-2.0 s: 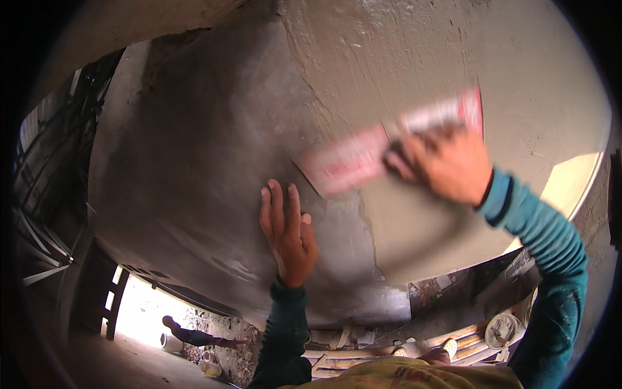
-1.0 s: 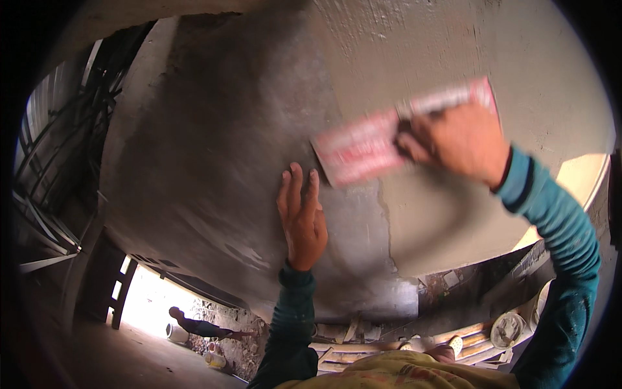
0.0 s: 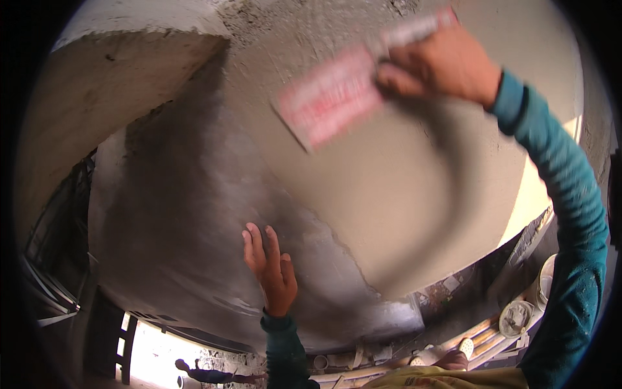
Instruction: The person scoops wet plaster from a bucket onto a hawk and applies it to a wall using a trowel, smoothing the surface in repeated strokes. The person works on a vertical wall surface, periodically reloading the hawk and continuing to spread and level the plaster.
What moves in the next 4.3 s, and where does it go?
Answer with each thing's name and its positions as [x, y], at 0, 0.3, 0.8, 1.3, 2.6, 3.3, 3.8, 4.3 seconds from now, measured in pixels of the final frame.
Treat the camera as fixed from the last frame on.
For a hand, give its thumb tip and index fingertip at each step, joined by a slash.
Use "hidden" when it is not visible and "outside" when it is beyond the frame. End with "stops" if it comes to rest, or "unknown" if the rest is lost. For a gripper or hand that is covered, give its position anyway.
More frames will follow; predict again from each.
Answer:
red rectangular plastering trowel: [369, 78] [439, 225] [341, 27] [427, 233] [436, 64] [455, 19] [560, 60] [428, 76]
left hand: [282, 256]/[271, 227] [287, 250]/[278, 221] [286, 249]/[277, 221] [286, 247]/[274, 221] [299, 226]/[275, 201] [290, 228]/[267, 204] [327, 219]/[303, 199] [363, 214]/[347, 189]
right hand: [396, 81]/[407, 63] [439, 232]/[444, 212] [339, 39]/[357, 17] [427, 243]/[437, 229] [465, 90]/[466, 96] [453, 26]/[468, 30] [560, 61]/[555, 65] [452, 103]/[457, 102]

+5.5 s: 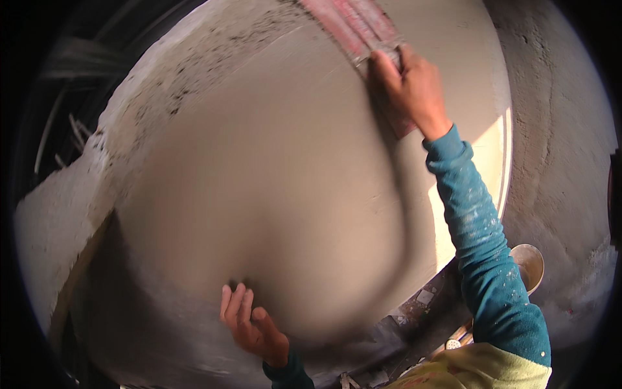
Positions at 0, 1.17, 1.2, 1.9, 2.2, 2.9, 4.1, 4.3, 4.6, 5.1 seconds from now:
red rectangular plastering trowel: [377, 53] [423, 142] [409, 159] [363, 240] [384, 258] [361, 294] [406, 187] [466, 150] [404, 265] [370, 92]
left hand: [259, 310]/[248, 294] [289, 303]/[280, 284] [286, 306]/[278, 287] [277, 335]/[270, 318] [264, 341]/[256, 325] [247, 352]/[241, 336] [285, 327]/[276, 312] [286, 328]/[277, 314] [292, 327]/[285, 312] [294, 321]/[288, 307]
right hand: [377, 59]/[396, 63] [436, 133]/[432, 143] [424, 153]/[422, 162] [373, 245]/[385, 232] [390, 264]/[397, 254] [369, 308]/[377, 298] [411, 207]/[407, 219] [460, 176]/[455, 186] [410, 269]/[422, 265] [395, 116]/[404, 128]

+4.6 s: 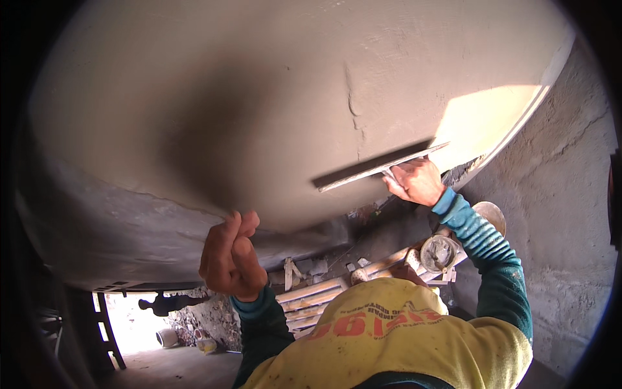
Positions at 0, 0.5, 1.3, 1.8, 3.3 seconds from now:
red rectangular plastering trowel: [384, 168] outside [559, 106] [461, 201] [429, 220]
left hand: [237, 237]/[230, 212] [241, 226]/[235, 203] [447, 210]/[454, 199] [441, 226]/[439, 227] [428, 223]/[433, 228]
right hand: [390, 177]/[404, 176] outside/[458, 17] [556, 108]/[549, 108] [453, 215]/[453, 215] [460, 273]/[459, 273]

